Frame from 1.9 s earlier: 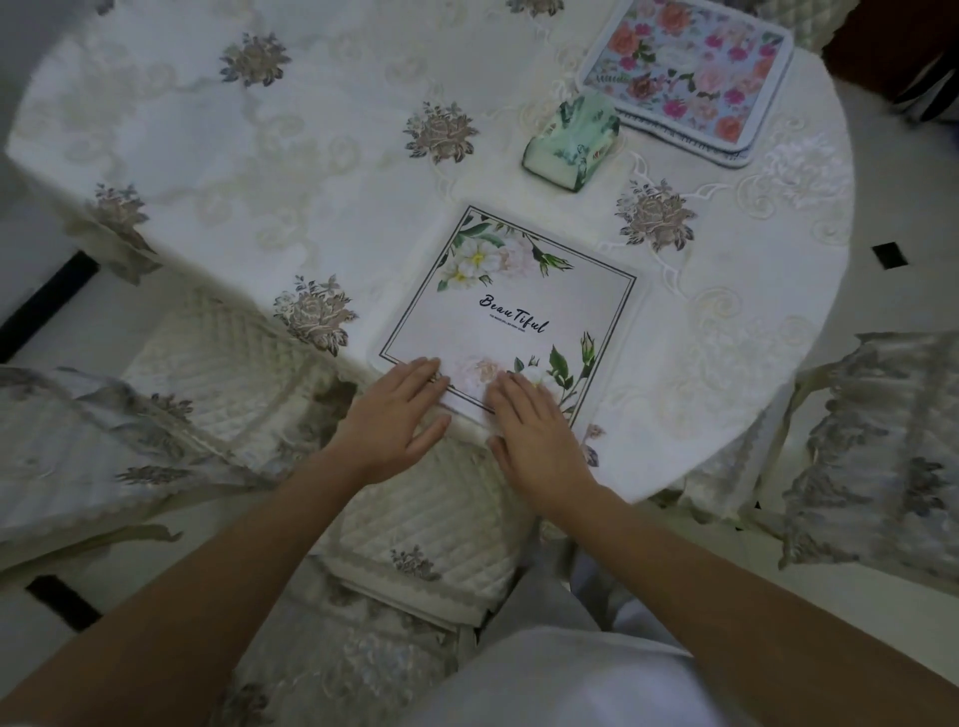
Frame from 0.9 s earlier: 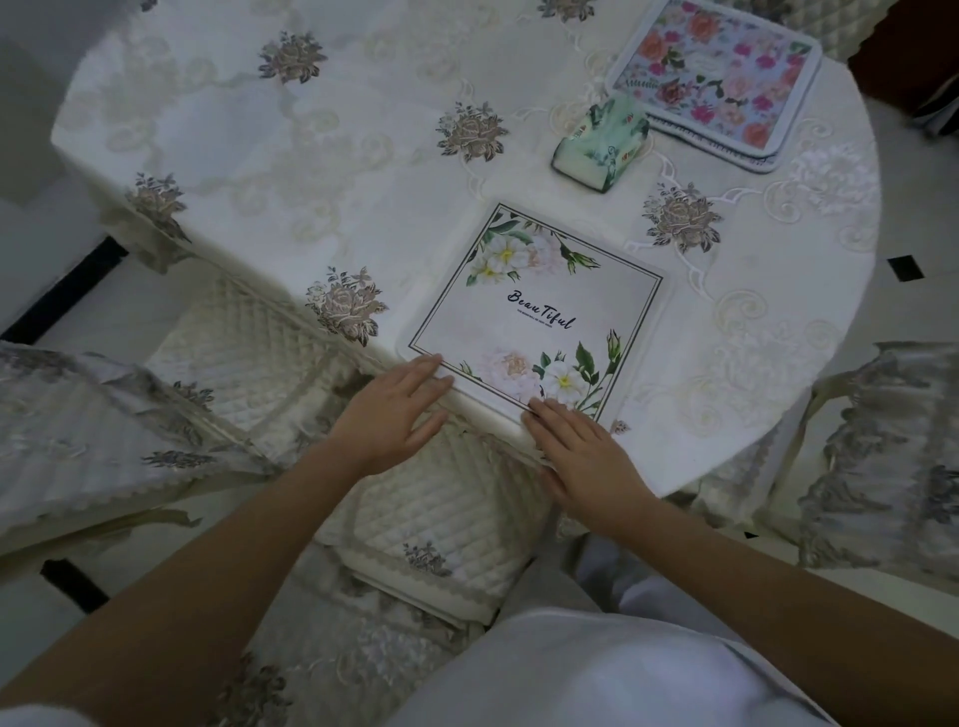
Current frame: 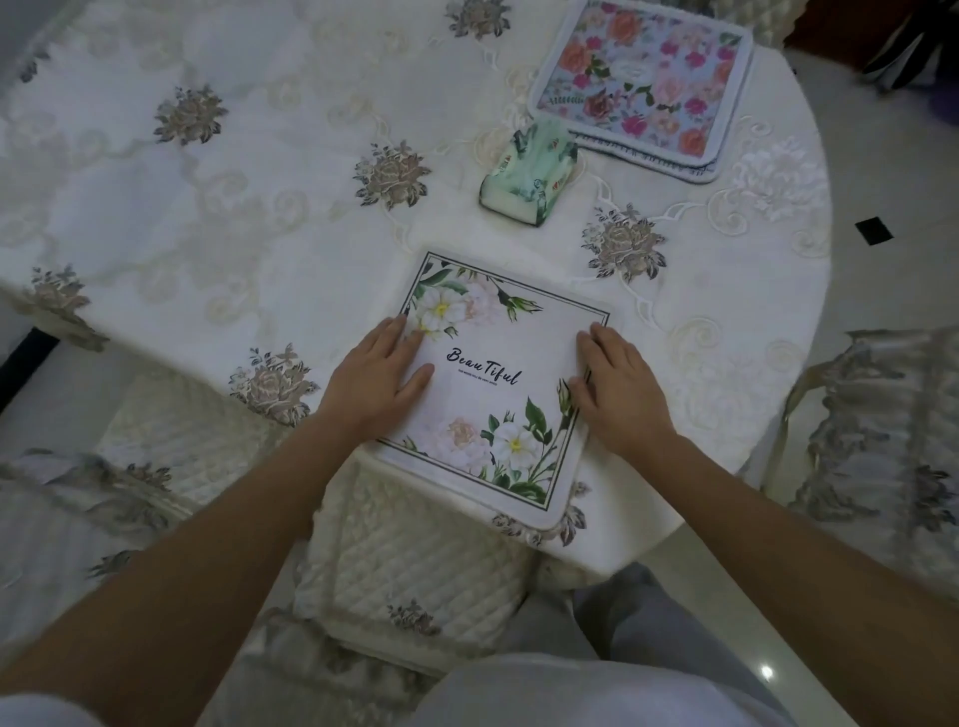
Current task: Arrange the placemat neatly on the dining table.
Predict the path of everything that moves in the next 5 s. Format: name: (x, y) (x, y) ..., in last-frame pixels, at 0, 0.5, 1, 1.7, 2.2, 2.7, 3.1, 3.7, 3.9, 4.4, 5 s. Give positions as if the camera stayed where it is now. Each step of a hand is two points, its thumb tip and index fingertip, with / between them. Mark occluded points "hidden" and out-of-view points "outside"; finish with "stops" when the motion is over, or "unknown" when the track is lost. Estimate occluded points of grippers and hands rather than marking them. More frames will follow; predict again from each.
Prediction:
left hand: (425, 364)/(414, 325) (491, 310)/(485, 276) (488, 326)/(479, 292) (518, 436)/(481, 414) (689, 517)/(642, 474) outside outside outside outside outside outside
right hand: (576, 375)/(588, 335) (568, 344)/(582, 304) (547, 337)/(551, 294) (639, 396)/(635, 358) (800, 521)/(815, 469) outside outside outside outside outside outside

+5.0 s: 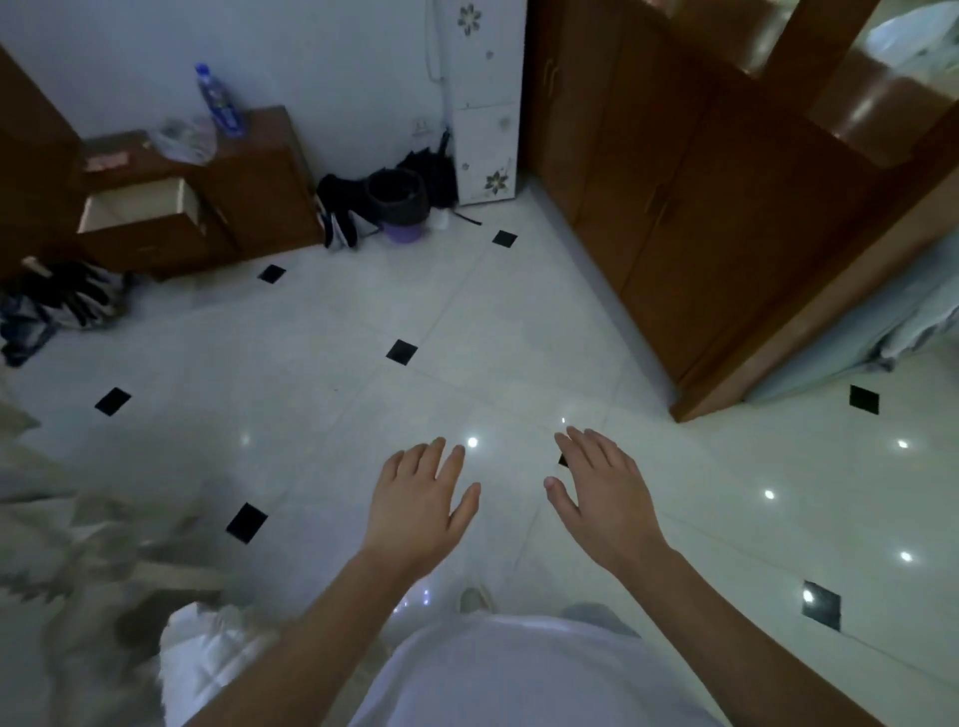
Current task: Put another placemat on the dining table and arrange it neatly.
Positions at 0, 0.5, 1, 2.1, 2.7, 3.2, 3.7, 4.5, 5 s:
left hand: (469, 487)/(451, 463) (419, 354)/(399, 353) (275, 357)/(254, 372) (13, 347)/(1, 378) outside outside outside outside outside
right hand: (550, 476)/(561, 441) (487, 339)/(488, 316) (317, 323)/(303, 308) (32, 311)/(11, 310) outside outside outside outside outside

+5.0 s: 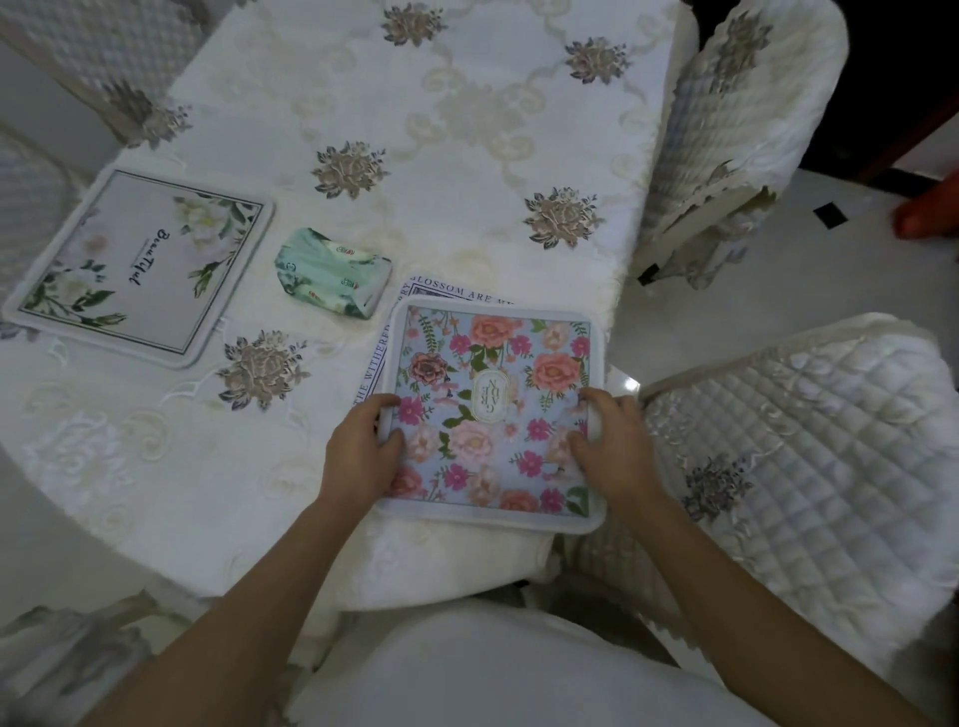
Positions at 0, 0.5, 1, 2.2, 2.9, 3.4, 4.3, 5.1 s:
pink rose floral placemat: (491, 411) (523, 479) (742, 549) outside outside outside outside outside
left hand: (395, 432)/(399, 403) (435, 541)/(421, 505) (627, 541)/(638, 505) outside outside outside outside outside
right hand: (570, 431)/(581, 391) (621, 455)/(607, 413) (876, 604)/(895, 551) outside outside outside outside outside

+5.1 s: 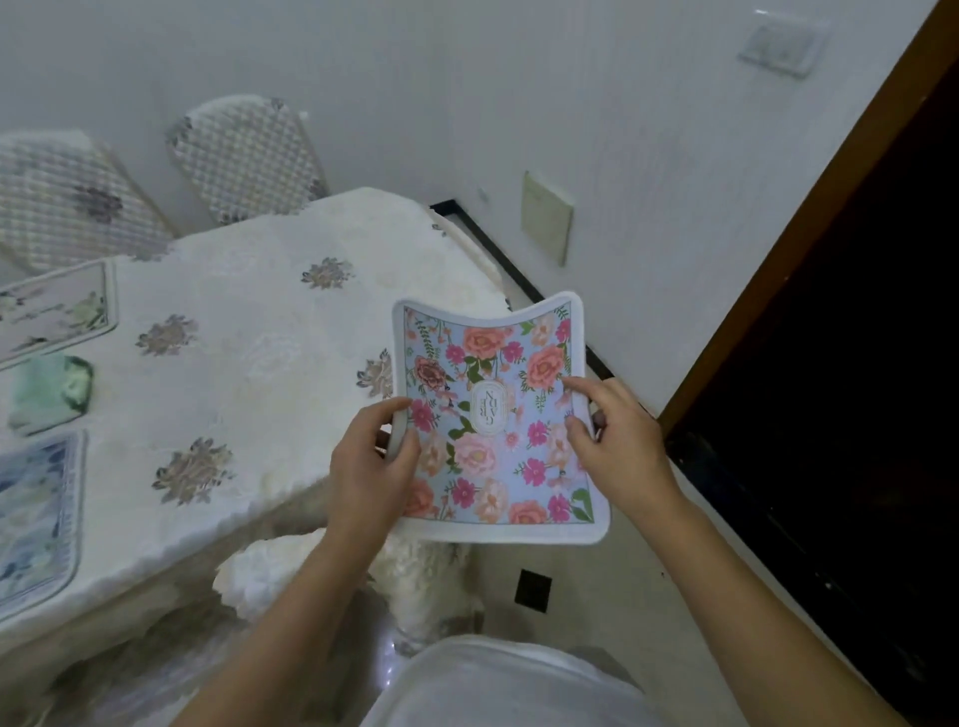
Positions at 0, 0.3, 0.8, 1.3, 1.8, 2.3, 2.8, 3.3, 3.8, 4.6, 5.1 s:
pink rose floral placemat: (490, 420) (475, 361) (341, 375) (308, 372) (317, 390) (318, 394) (328, 373) (335, 369) (337, 370) (333, 367) (345, 373)
left hand: (410, 430)/(411, 404) (410, 374)/(405, 352) (274, 411)/(258, 392) (238, 396)/(227, 384) (251, 429)/(240, 421) (242, 419)/(225, 418) (247, 366)/(241, 361) (254, 383)/(239, 383) (274, 413)/(263, 410) (279, 433)/(265, 436) (317, 424)/(307, 421)
right hand: (569, 416)/(567, 383) (544, 348)/(537, 320) (400, 334)/(382, 317) (363, 340)/(353, 323) (372, 361)/(366, 347) (347, 323)/(342, 312) (386, 322)/(382, 312) (383, 328)/(377, 316) (345, 316)/(334, 310) (315, 329)/(302, 325) (316, 325)/(308, 331)

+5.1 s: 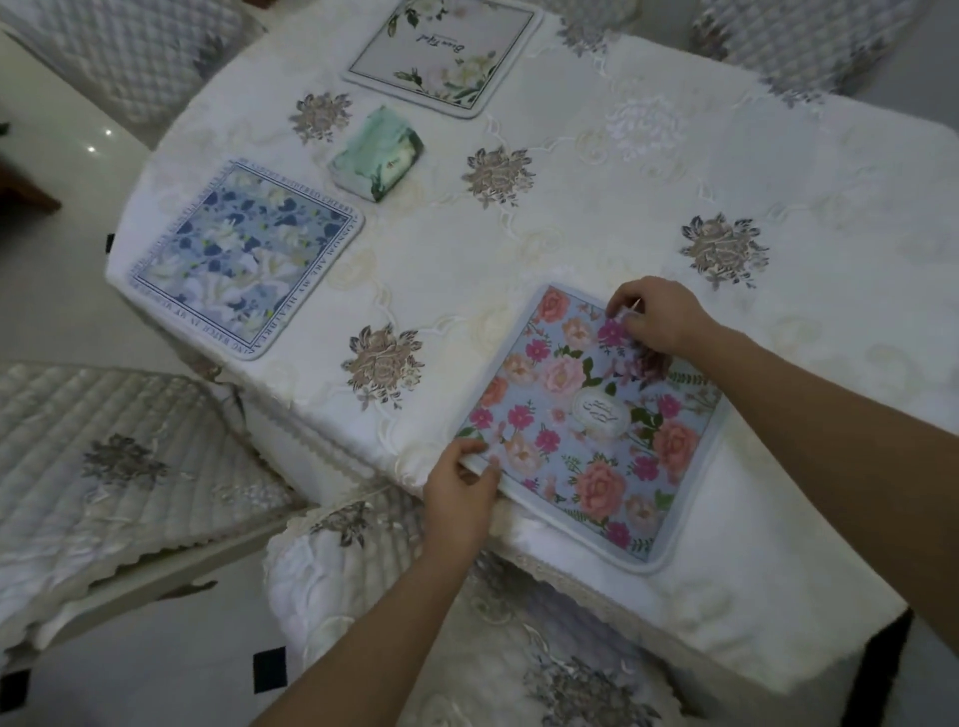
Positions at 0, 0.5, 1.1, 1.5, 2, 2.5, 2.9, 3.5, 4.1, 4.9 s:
pink rose floral placemat: (589, 415) (578, 400) (554, 411) (552, 412) (554, 419) (568, 436) stops
left hand: (495, 461)/(490, 447) (469, 338)/(469, 312) (474, 374)/(476, 344) (477, 394)/(477, 361) (474, 425)/(481, 378) (488, 429)/(493, 384) (532, 385)/(539, 352) (538, 367)/(543, 330) (546, 362)/(558, 323) (466, 479)/(478, 423)
right hand: (627, 322)/(611, 320) (702, 375)/(685, 356) (637, 460)/(659, 435) (617, 485)/(650, 458) (627, 491)/(655, 465) (617, 495)/(651, 460) (606, 419)/(629, 386) (624, 408)/(656, 373) (635, 402)/(661, 367) (595, 558)/(634, 512)

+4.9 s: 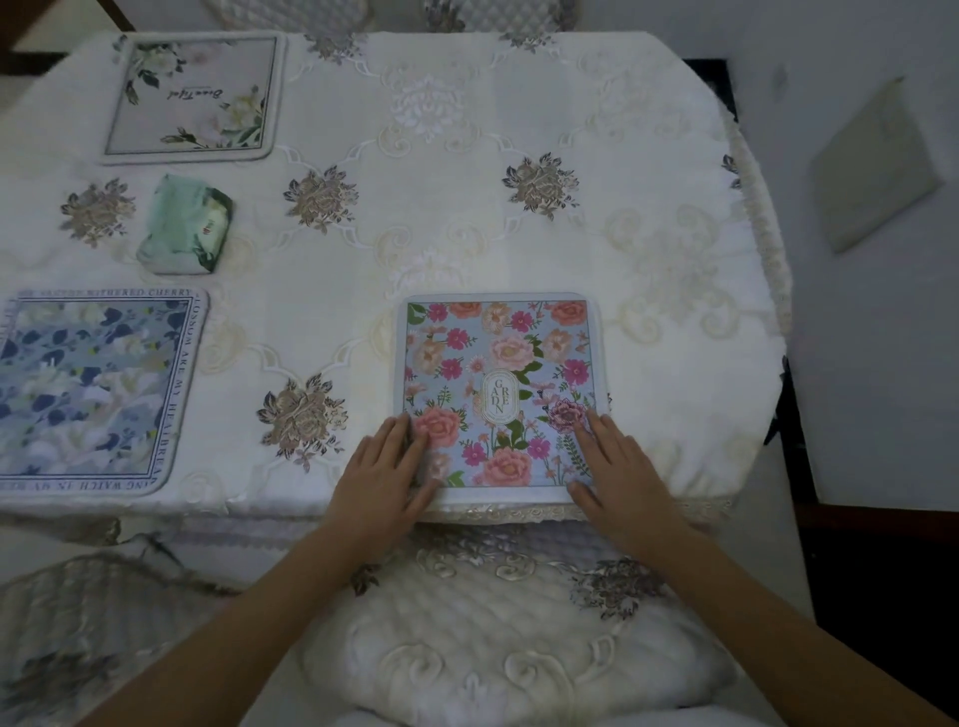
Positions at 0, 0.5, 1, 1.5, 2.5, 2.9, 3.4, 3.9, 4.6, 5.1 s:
left hand: (436, 474)/(421, 423) (467, 520)/(471, 469) (470, 522)/(471, 475) (420, 522)/(418, 484) (451, 333)/(433, 303) (485, 332)/(474, 299) (430, 443)/(414, 406) (430, 524)/(417, 484) (473, 583)/(435, 547) outside
right hand: (571, 475)/(580, 422) (525, 518)/(504, 464) (509, 531)/(489, 479) (600, 519)/(580, 470) (556, 327)/(565, 294) (518, 331)/(523, 296) (578, 454)/(590, 403) (589, 529)/(599, 476) (624, 535)/(617, 487) outside/(344, 652)

